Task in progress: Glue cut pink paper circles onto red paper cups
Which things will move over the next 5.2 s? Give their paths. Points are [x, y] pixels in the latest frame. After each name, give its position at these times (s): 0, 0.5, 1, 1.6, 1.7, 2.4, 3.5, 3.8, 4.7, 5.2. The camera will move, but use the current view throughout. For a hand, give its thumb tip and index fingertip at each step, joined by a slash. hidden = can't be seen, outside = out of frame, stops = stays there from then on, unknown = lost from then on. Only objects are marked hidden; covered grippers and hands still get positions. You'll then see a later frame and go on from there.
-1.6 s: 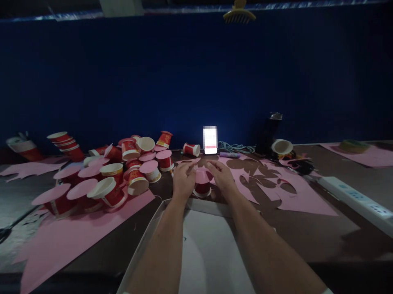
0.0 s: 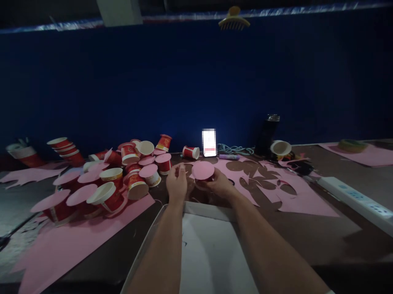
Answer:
red paper cup with pink paper circle: [203, 176] [205, 169] [205, 171] [206, 171] [206, 172] [207, 170] [212, 168] stops
left hand: [182, 165]/[184, 164] [201, 172]/[200, 159] [206, 175]/[205, 163] [207, 176]/[207, 164] [207, 176]/[208, 165] [207, 176]/[207, 164] [201, 174]/[205, 161] [201, 174]/[207, 161] [198, 173]/[203, 157] [194, 173]/[202, 159]
right hand: [199, 182]/[201, 168] [206, 176]/[205, 162] [206, 178]/[206, 162] [206, 177]/[207, 168] [206, 177]/[207, 170] [206, 176]/[207, 172] [206, 171]/[210, 169] [206, 170]/[211, 169] [207, 171]/[212, 169] [205, 175]/[209, 165]

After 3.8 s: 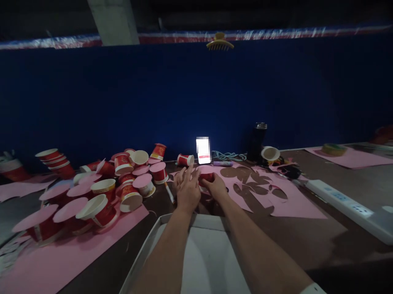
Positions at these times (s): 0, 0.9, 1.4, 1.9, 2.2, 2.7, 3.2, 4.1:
left hand: [195, 182]/[200, 169] [192, 181]/[196, 165] [188, 181]/[195, 167] [188, 181]/[196, 167] [190, 182]/[198, 169] [193, 184]/[202, 170] [195, 183]/[206, 170] [189, 179]/[183, 164]
right hand: [200, 178]/[205, 177] [201, 179]/[206, 176] [199, 183]/[203, 173] [201, 185]/[203, 170] [204, 186]/[202, 170] [203, 184]/[204, 171] [200, 180]/[205, 176] [206, 170]/[209, 169]

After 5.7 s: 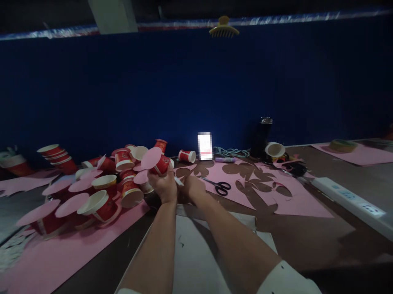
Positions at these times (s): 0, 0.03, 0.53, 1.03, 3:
red paper cup with pink paper circle: [158, 163] [159, 163] [188, 170] [194, 178] hidden
white pen: [179, 182] [182, 178] [215, 161] [214, 162] [206, 178]
left hand: [169, 165]/[155, 164] [171, 164]/[156, 164] [197, 177]/[185, 170] [188, 167]/[175, 164] unknown
right hand: [180, 186]/[184, 186] [183, 183]/[187, 183] [215, 166]/[215, 168] [220, 161]/[221, 166] [202, 178]/[201, 174]

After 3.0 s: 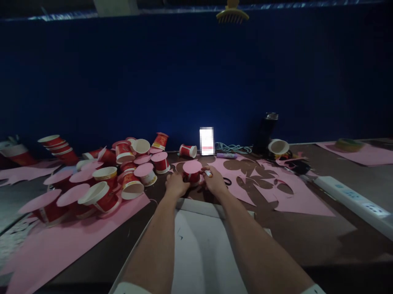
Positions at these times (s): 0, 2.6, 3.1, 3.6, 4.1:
white pen: [208, 173] [218, 165] [217, 166] [215, 166] [214, 166]
right hand: [203, 172]/[202, 169] [211, 162]/[208, 161] [208, 164]/[205, 162] stops

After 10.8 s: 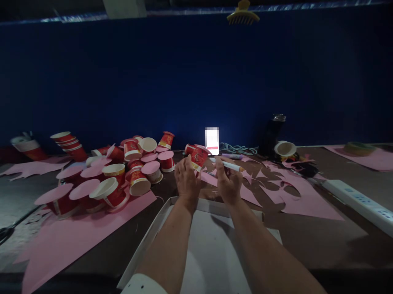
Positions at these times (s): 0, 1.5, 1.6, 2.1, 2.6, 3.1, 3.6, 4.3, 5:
white pen: [228, 164] [220, 164] stops
right hand: [218, 161]/[214, 162] [214, 164]/[212, 154] [214, 164]/[212, 154] [215, 164]/[212, 153] [215, 163]/[212, 154] stops

